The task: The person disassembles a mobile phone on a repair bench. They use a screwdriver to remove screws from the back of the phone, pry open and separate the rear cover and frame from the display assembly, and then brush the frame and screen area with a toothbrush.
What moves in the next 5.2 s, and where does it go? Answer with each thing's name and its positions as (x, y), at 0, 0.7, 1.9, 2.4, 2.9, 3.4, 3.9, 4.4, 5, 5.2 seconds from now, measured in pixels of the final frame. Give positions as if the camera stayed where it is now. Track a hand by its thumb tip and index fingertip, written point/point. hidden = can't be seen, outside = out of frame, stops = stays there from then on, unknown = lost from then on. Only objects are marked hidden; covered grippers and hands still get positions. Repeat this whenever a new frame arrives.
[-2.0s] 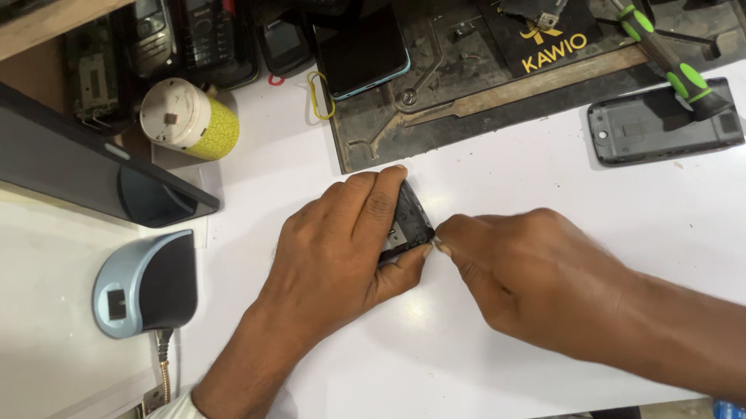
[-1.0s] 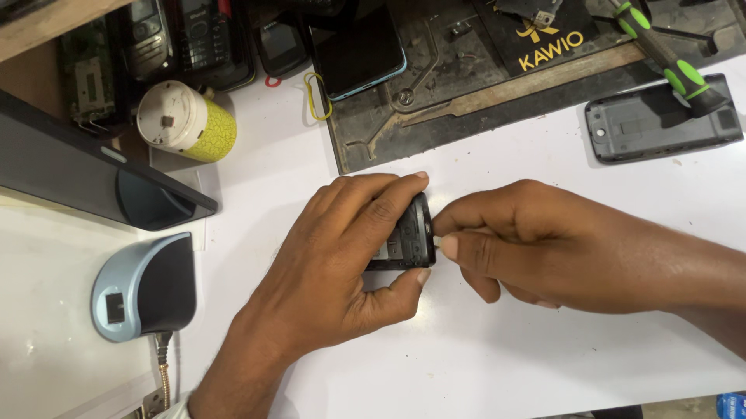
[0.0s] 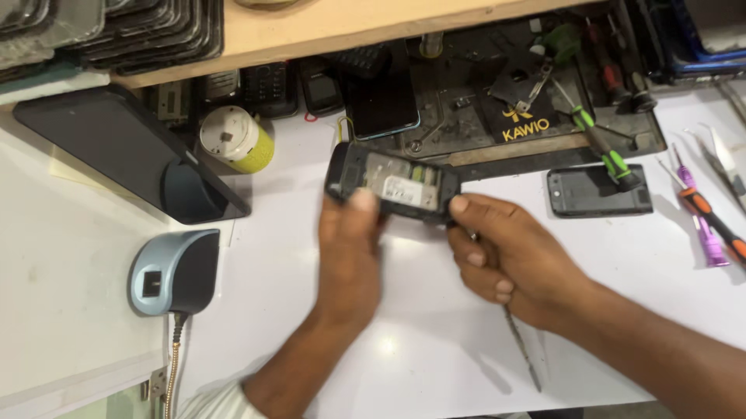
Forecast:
mobile phone body with display: (393, 184) (388, 210) (375, 211) (376, 213) (379, 213) (383, 216) (390, 218) (401, 227) (416, 222) (419, 222)
metal pry tool: (508, 314) (471, 364) (429, 285) (472, 337) (446, 277) (450, 277) (456, 284) (468, 280) (463, 293) (478, 300)
left hand: (366, 187)/(377, 158) (340, 166)/(411, 186) (339, 174)/(406, 185) (336, 175)/(406, 185) (343, 172)/(412, 186) (348, 175)/(416, 191) (362, 180)/(426, 197) (382, 188)/(441, 209) (463, 221)/(425, 185) (466, 223)/(427, 184)
right hand: (465, 204)/(444, 225) (445, 294)/(413, 307) (442, 293)/(416, 309) (457, 281)/(425, 294) (451, 289)/(432, 296) (461, 296)/(451, 291) (467, 291)/(446, 308) (476, 291)/(450, 305) (476, 314)/(468, 303) (496, 317)/(482, 310)

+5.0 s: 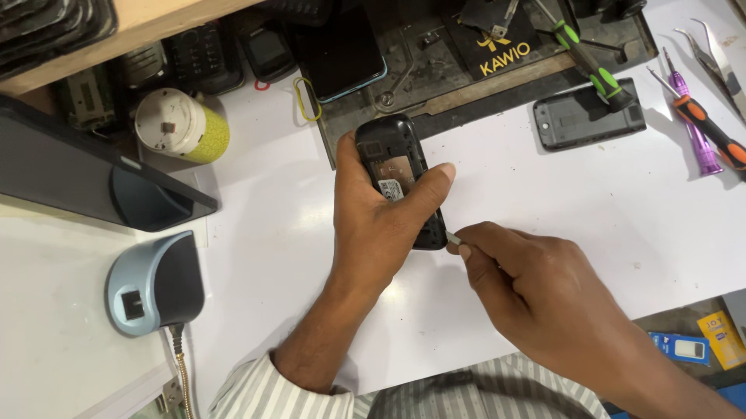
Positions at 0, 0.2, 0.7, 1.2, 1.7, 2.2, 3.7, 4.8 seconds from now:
mobile phone body with display: (397, 177) (401, 176) (419, 183) (416, 182) (419, 182) (413, 180) (433, 168) (438, 173)
metal pry tool: (457, 241) (473, 245) (466, 247) (462, 253) (494, 270) (533, 269) (519, 263) (525, 238)
left hand: (447, 168)/(400, 135) (450, 170)/(402, 133) (447, 188)/(419, 139) (450, 194)/(405, 126) (458, 206)/(408, 113) (454, 197)/(404, 109) (457, 237)/(404, 109) (461, 248)/(422, 120)
right hand: (473, 260)/(464, 250) (492, 259)/(478, 254) (480, 263)/(466, 257) (480, 266)/(460, 260) (469, 264)/(459, 265) (474, 259)/(454, 241) (492, 248)/(475, 234) (493, 223)/(481, 232)

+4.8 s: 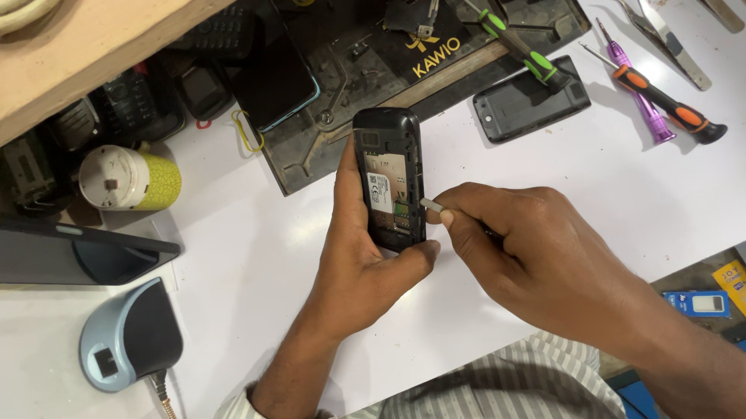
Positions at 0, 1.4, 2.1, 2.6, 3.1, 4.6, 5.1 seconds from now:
mobile phone body with display: (390, 179) (386, 178) (369, 184) (370, 186) (369, 186) (363, 189) (356, 189)
black phone front frame with touch glass: hidden (422, 172) (427, 174) (434, 172) (438, 174) (426, 193) (418, 190)
metal pry tool: (487, 230) (459, 212) (485, 199) (479, 185) (481, 185) (509, 182) (656, 252)
left hand: (426, 250)/(365, 128) (401, 255)/(388, 142) (337, 158)/(405, 148) (319, 157)/(404, 139) (315, 155)/(406, 144) (411, 211)/(415, 165) (404, 208)/(410, 165)
right hand: (453, 220)/(444, 231) (429, 222)/(446, 227) (463, 199)/(468, 210) (480, 195)/(476, 206) (482, 192)/(477, 215) (525, 183)/(493, 196) (624, 269)/(585, 230)

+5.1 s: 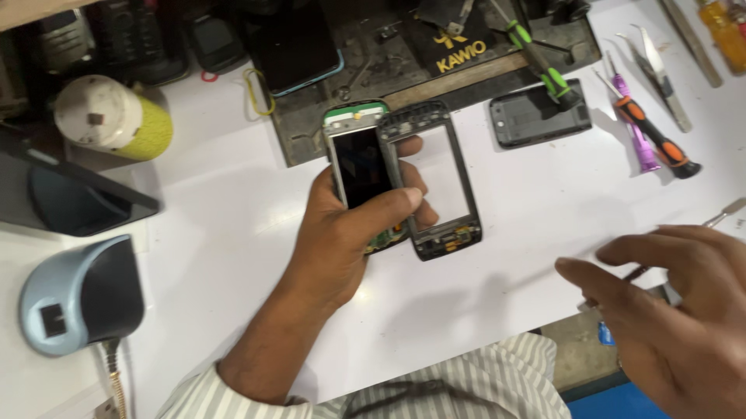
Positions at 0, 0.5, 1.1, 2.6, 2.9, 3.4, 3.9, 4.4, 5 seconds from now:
mobile phone body with display: (362, 172) (357, 170) (368, 172) (365, 170) (379, 172) (421, 176) (459, 219) (447, 176) (415, 150)
black phone front frame with touch glass: (430, 180) (428, 175) (437, 179) (522, 107) (506, 103) (501, 108) stops
metal pry tool: (647, 265) outside (694, 120) stops
left hand: (410, 198)/(418, 159) (407, 195)/(414, 147) (414, 199)/(420, 173) (313, 131)/(400, 127) (329, 135)/(411, 132) (363, 148)/(432, 130) (415, 177)/(465, 202) (416, 172)/(448, 131) (375, 159)/(402, 120)
right hand: (601, 284)/(572, 244) outside (577, 247)/(613, 223) (532, 174)/(579, 140) (518, 171)/(564, 120) (447, 268)/(490, 185) (524, 234)/(530, 167) (527, 204)/(508, 182) (469, 188)/(435, 187)

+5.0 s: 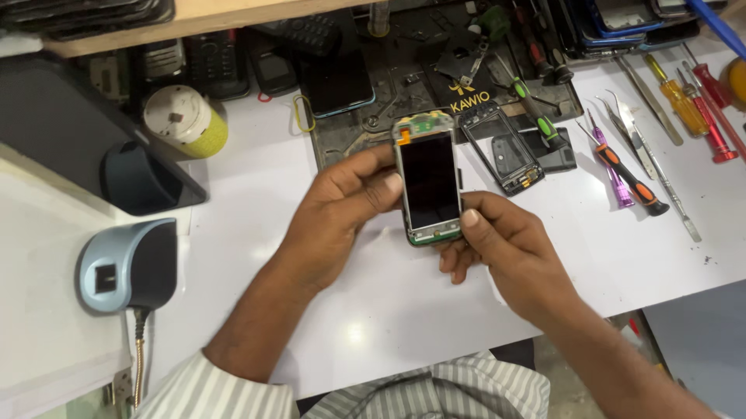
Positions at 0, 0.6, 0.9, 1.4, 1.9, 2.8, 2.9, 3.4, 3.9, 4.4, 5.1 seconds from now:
mobile phone body with display: (428, 178) (375, 164) (389, 193) (389, 199) (390, 202) (382, 207) (377, 207) (364, 209) (351, 218) (354, 230) (363, 241)
black phone front frame with touch glass: (501, 149) (501, 149) (501, 149) (501, 149) (501, 149) (501, 149) (501, 149) (501, 149) (500, 155) (482, 158) (404, 197)
left hand: (395, 179)/(419, 152) (342, 163)/(361, 147) (355, 193)/(369, 167) (353, 193)/(347, 140) (352, 196)/(348, 143) (343, 200)/(339, 144) (340, 197)/(337, 145) (328, 191)/(330, 146) (321, 192)/(330, 160) (331, 191)/(323, 177) (367, 196)/(373, 200)
right hand: (471, 215)/(441, 214) (414, 168)/(392, 189) (424, 191)/(409, 223) (423, 201)/(407, 226) (423, 199)/(409, 229) (417, 202)/(398, 226) (417, 202)/(395, 225) (409, 198)/(401, 188) (512, 128)/(534, 124) (501, 129)/(521, 145) (437, 164)/(439, 180)

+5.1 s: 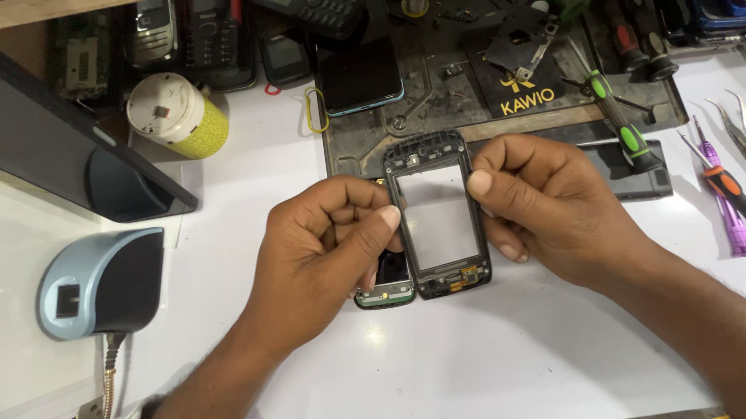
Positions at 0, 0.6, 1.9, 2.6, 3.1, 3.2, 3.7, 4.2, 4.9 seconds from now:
black phone front frame with touch glass: (437, 215) (429, 222) (436, 254) (433, 255) (430, 257) (436, 259) (388, 242) (374, 239) (355, 219)
left hand: (391, 214)/(398, 218) (380, 216)/(388, 210) (368, 224)/(390, 182) (370, 229)/(389, 183) (379, 227)/(397, 176) (385, 241)/(410, 178) (370, 252)/(380, 140) (347, 211)/(385, 150) (312, 156)/(385, 120)
right hand: (482, 176)/(482, 196) (477, 192)/(463, 221) (480, 218)/(478, 239) (475, 221)/(472, 241) (472, 222)/(469, 245) (474, 220)/(465, 249) (478, 185)/(477, 202) (575, 81)/(586, 104) outside

